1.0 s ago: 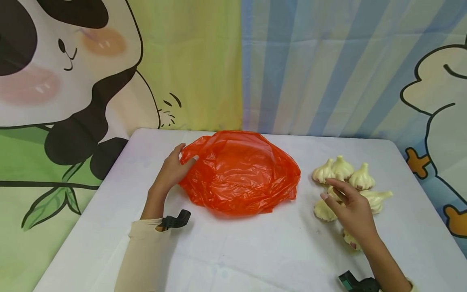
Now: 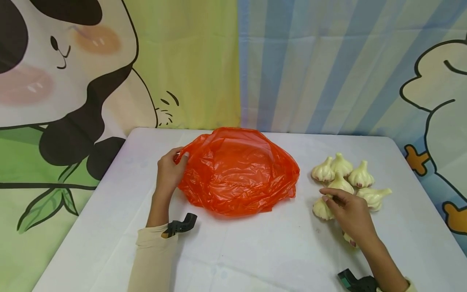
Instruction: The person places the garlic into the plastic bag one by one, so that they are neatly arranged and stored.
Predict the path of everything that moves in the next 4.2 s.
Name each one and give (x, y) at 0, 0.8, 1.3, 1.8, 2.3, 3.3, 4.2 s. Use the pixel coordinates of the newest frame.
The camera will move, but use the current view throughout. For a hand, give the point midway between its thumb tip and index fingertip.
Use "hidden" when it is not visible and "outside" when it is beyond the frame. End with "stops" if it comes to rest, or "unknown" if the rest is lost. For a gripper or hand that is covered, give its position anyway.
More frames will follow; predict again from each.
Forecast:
white garlic bulb: (323, 209) (312, 194) (289, 181) (270, 169) (256, 159) (239, 155) (230, 149)
right hand: (322, 196) (314, 181) (294, 169) (274, 155) (258, 144) (241, 141) (234, 137)

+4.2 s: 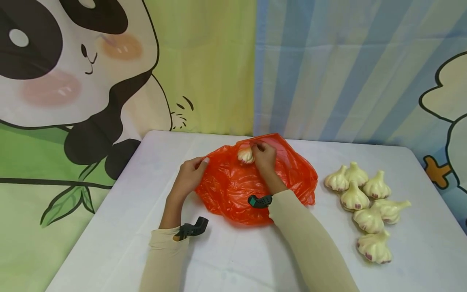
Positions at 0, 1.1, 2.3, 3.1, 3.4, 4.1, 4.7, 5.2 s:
right hand: (250, 142) (246, 143) (252, 154) (282, 174) (298, 182) (339, 195) (381, 212) (394, 221)

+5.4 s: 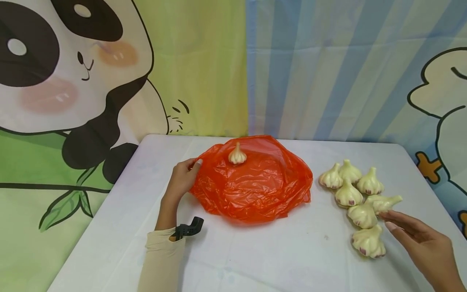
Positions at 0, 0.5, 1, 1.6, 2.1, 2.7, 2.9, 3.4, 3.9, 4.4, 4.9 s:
white garlic bulb with purple spots: (369, 243) (369, 243) (369, 243) (366, 242) (367, 237) (359, 224) (353, 219) (346, 209) (333, 198) (319, 188) (308, 178)
right hand: (387, 218) (382, 223) (377, 229) (376, 232) (380, 228) (376, 215) (371, 209) (362, 200) (347, 189) (332, 179) (321, 167)

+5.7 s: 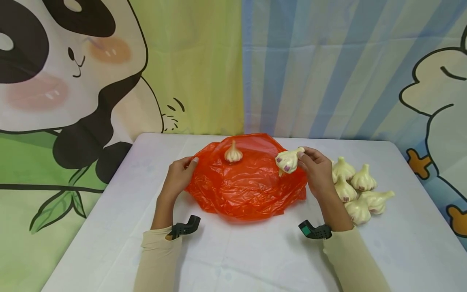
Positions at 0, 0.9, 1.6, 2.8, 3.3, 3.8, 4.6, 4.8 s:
white garlic bulb with purple spots: (287, 161) (262, 156) (249, 156) stops
right hand: (299, 150) (270, 146) (253, 145) (254, 142) (253, 143) (250, 146) (255, 145) (256, 147)

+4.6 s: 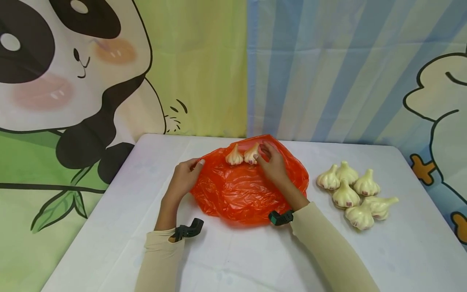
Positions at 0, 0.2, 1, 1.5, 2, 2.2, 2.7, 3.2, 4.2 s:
right hand: (258, 148) (258, 150) (265, 155) (275, 158) (284, 161) (289, 165) (307, 168) (326, 171) (375, 189)

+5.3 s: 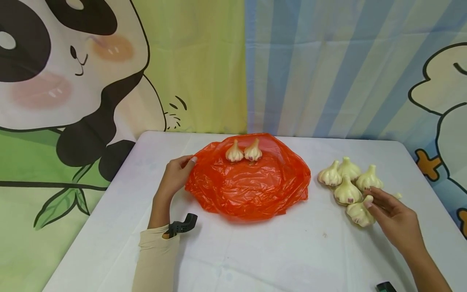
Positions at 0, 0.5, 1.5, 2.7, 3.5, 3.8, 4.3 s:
white garlic bulb: (360, 213) (360, 215) (365, 216) (349, 205) (337, 193) (325, 187) (307, 174)
right hand: (368, 195) (368, 201) (376, 198) (362, 189) (350, 179) (340, 172) (322, 159)

